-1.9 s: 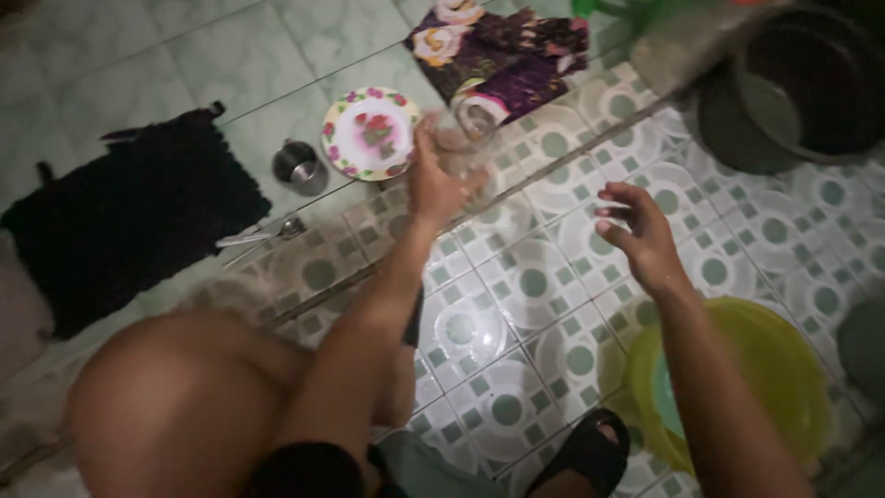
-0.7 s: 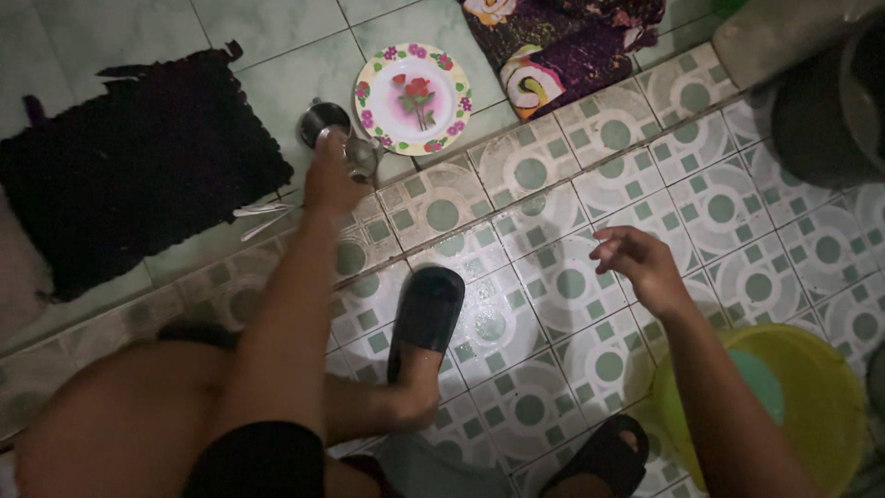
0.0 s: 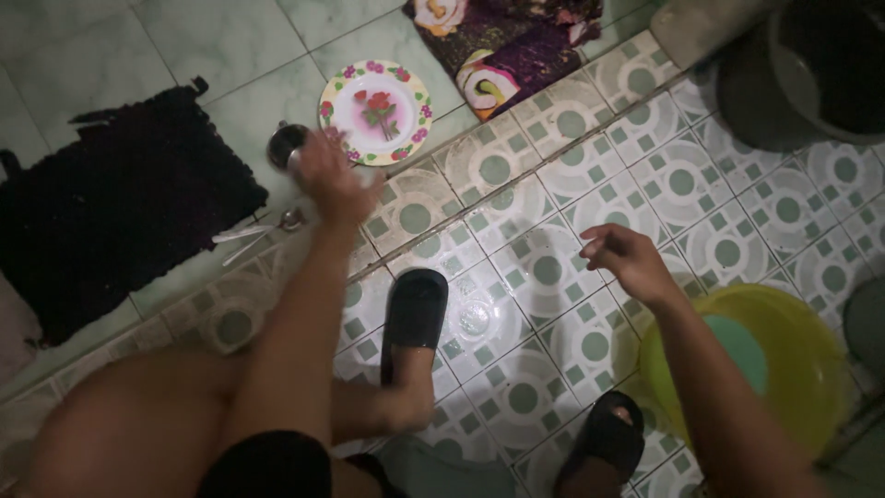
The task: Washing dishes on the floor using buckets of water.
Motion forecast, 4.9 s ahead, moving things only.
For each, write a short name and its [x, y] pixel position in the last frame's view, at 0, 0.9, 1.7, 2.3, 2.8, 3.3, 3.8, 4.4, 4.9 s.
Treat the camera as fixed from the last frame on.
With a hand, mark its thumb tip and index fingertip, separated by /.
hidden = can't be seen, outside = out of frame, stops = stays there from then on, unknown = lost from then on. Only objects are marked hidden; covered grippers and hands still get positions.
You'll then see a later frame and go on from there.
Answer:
green plastic plate: [726, 360] [726, 360] [691, 361] [731, 375] [855, 414] [837, 373] [652, 273] [650, 243] [656, 251]
green plastic plate: hidden hidden hidden hidden outside outside [714, 379] [704, 363] [717, 365]
left hand: [384, 180]/[348, 139] [674, 362]/[688, 363] [679, 348]/[680, 354] [690, 359]/[687, 360] [698, 348]/[693, 343] [720, 311]/[717, 281] [617, 254]/[624, 237] [617, 228]/[609, 223] [625, 233]/[621, 225]
right hand: [594, 252]/[585, 238] [706, 419]/[714, 415] [689, 392]/[702, 399] [727, 396]/[725, 401] [844, 409]/[861, 390] [864, 400]/[878, 372] [700, 398]/[714, 396] [677, 388]/[685, 391] [701, 388]/[712, 389]

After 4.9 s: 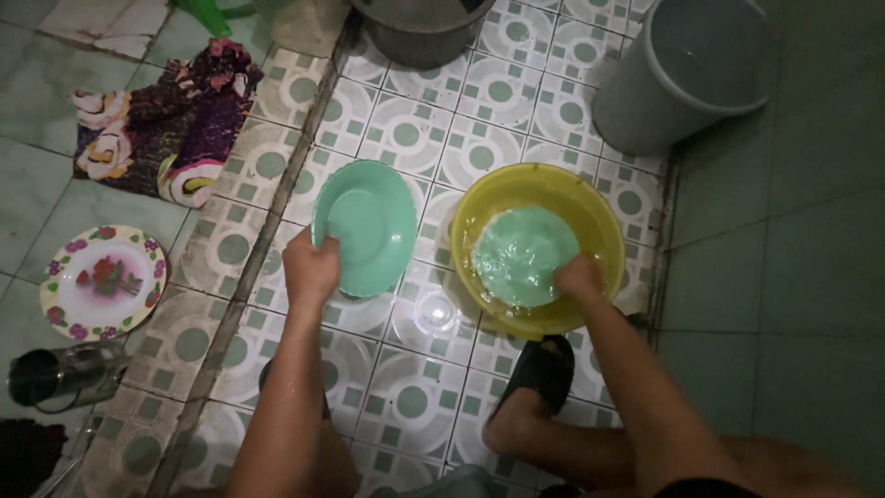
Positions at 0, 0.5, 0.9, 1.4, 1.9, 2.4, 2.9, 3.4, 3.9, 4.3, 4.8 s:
green plastic plate: [365, 228] [364, 236] [373, 229] [398, 251] [416, 271] [423, 266] [413, 248] [399, 227] [395, 246] [367, 262] [394, 267]
green plastic plate: [526, 256] [541, 256] [580, 227] [511, 213] [426, 268] [419, 272] [412, 246] [400, 225] [394, 244] [363, 265] [393, 265]
white plate with yellow and red motifs: hidden [511, 330] [511, 330] [511, 330] [511, 330] [511, 330] [519, 258] [522, 250] [545, 254] [537, 270] [452, 273]
left hand: [329, 235]/[331, 228] [330, 235]/[331, 224] [348, 227]/[345, 210] [363, 232]/[368, 243] [390, 253]/[391, 241] [387, 266]/[392, 254] [373, 270]/[376, 246] [362, 262]/[370, 240] [362, 261]/[369, 249] [344, 264]/[350, 250] [365, 266]/[371, 256]
right hand: [559, 271]/[571, 263] [561, 246]/[582, 227] [598, 198]/[590, 157] [568, 206]/[568, 186] [495, 240]/[493, 207] [487, 240]/[515, 213] [540, 252]/[545, 242] [548, 267]/[558, 258] [576, 240]/[581, 213] [576, 230]/[568, 196] [533, 210]/[518, 228]

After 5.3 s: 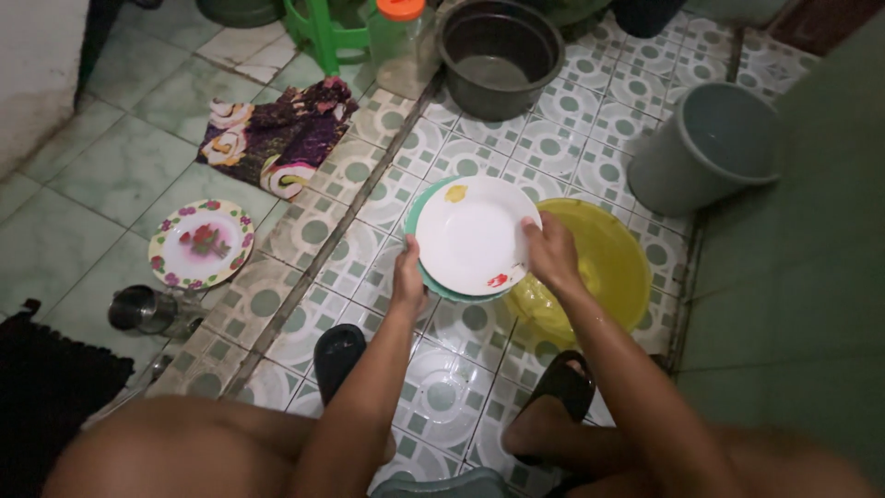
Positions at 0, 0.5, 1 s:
green plastic plate: [466, 242] [431, 225] [357, 199]
green plastic plate: [466, 239] [431, 222] [356, 196]
white plate with yellow and red motifs: [478, 234] [426, 221] [315, 202]
left hand: [409, 235]/[432, 232] [370, 232]/[393, 221] [316, 223]/[311, 209]
right hand: [527, 220]/[528, 222] [488, 196]/[498, 203] [402, 176]/[397, 160]

